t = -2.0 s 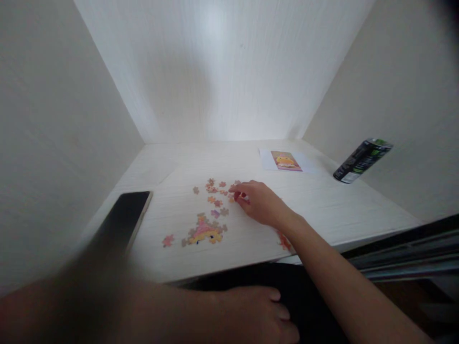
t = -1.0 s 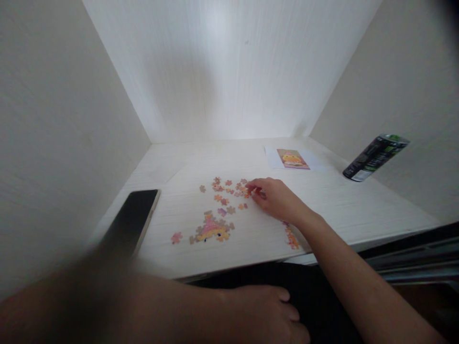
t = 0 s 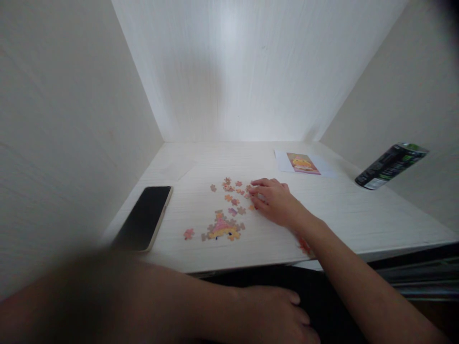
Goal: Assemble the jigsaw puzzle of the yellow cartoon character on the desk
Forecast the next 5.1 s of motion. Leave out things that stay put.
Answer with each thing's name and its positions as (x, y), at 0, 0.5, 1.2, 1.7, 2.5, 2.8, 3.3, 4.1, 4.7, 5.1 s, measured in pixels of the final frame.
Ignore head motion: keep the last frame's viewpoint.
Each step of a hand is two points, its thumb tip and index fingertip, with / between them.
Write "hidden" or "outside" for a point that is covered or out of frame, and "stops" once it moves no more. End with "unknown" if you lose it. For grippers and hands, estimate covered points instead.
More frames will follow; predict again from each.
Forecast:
yellow puzzle piece: hidden hidden hidden hidden (254, 196) (249, 200) (236, 214) (226, 228) (225, 237) (225, 239)
right hand: (254, 197)/(249, 196) (243, 201)/(237, 199) (285, 189)/(279, 184) (261, 196)/(258, 194) (257, 200)/(255, 197) (249, 203)/(248, 200) (238, 216)/(232, 216) (227, 230)/(223, 228) (228, 239)/(223, 239) (228, 245)/(222, 243)

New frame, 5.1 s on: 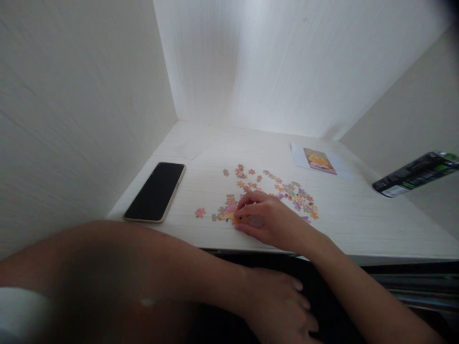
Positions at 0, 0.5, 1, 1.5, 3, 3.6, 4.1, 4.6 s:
yellow puzzle piece: hidden hidden hidden hidden (289, 193) (226, 218) stops
left hand: outside outside outside outside (297, 342)/(289, 332) (296, 340)/outside outside outside
right hand: (240, 227)/(234, 224) (240, 228)/(236, 227) (248, 214)/(241, 206) (300, 193)/(297, 191) (289, 195)/(286, 190) (231, 220)/(224, 205) (227, 226)/(222, 212) (229, 222)/(224, 224)

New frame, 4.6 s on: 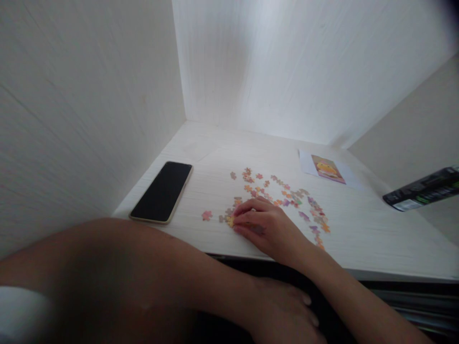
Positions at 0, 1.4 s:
right hand: (238, 228)/(232, 229) (254, 236)/(240, 227)

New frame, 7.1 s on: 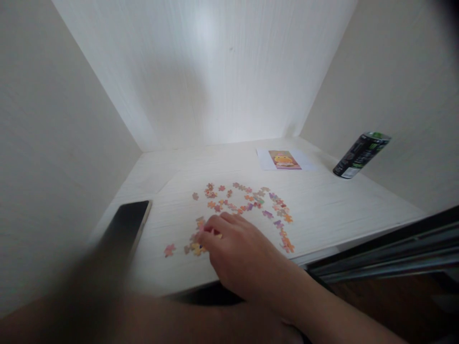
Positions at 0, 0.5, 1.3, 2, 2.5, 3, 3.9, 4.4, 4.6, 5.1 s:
joined orange puzzle pieces: (287, 244) (287, 244) (288, 244) (256, 247) stops
pinkish-orange puzzle piece: hidden hidden hidden hidden (274, 203) (276, 202) (263, 250) (261, 256) (257, 257) (255, 257)
left hand: (314, 343)/(309, 327) (307, 292)/(315, 308) outside outside unknown
right hand: (212, 247)/(200, 247) (261, 311)/(256, 316) (279, 248)/(283, 232) (279, 230)/(271, 223) (282, 206)/(272, 205) (277, 206)/(273, 203) (265, 250)/(268, 254) (265, 256)/(263, 258) (263, 261)/(258, 254) (261, 262)/(253, 254)

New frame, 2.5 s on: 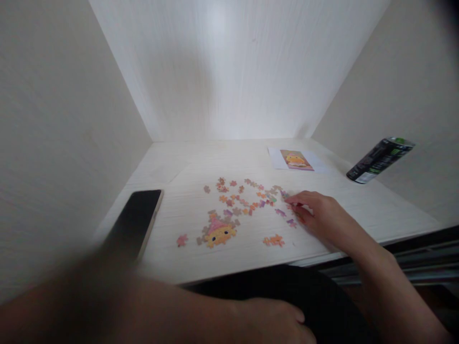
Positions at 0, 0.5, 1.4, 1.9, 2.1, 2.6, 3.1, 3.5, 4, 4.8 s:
joined orange puzzle pieces: (274, 241) (274, 241) (274, 241) (274, 241) (274, 241) (274, 241) (274, 241) (267, 244) (264, 244) (258, 243)
pinkish-orange puzzle piece: (287, 202) (290, 201) (274, 248) (272, 253) (269, 254) (267, 254) (265, 254) (266, 254) (264, 254) (258, 254)
right hand: (296, 206)/(284, 204) (292, 205)/(288, 202) (280, 247)/(282, 252) (281, 253)/(277, 255) (278, 258)/(273, 251) (275, 259)/(267, 250) (272, 257)/(266, 250) (272, 258)/(267, 246) (269, 258)/(264, 245) (271, 266)/(261, 255)

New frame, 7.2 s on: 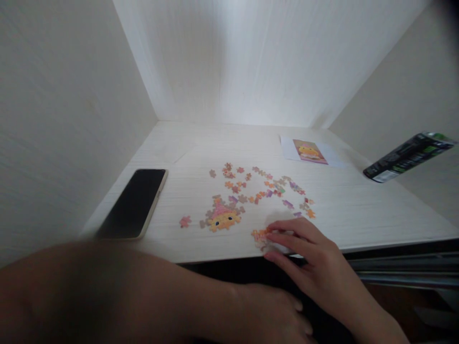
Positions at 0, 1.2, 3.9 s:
joined orange puzzle pieces: (261, 235) (261, 235) (285, 223)
orange puzzle piece: (270, 243) (271, 246) (287, 229)
left hand: outside outside (274, 213)/(276, 217)
right hand: (272, 254)/(265, 242) (280, 257)/(269, 248) (296, 235)/(288, 224)

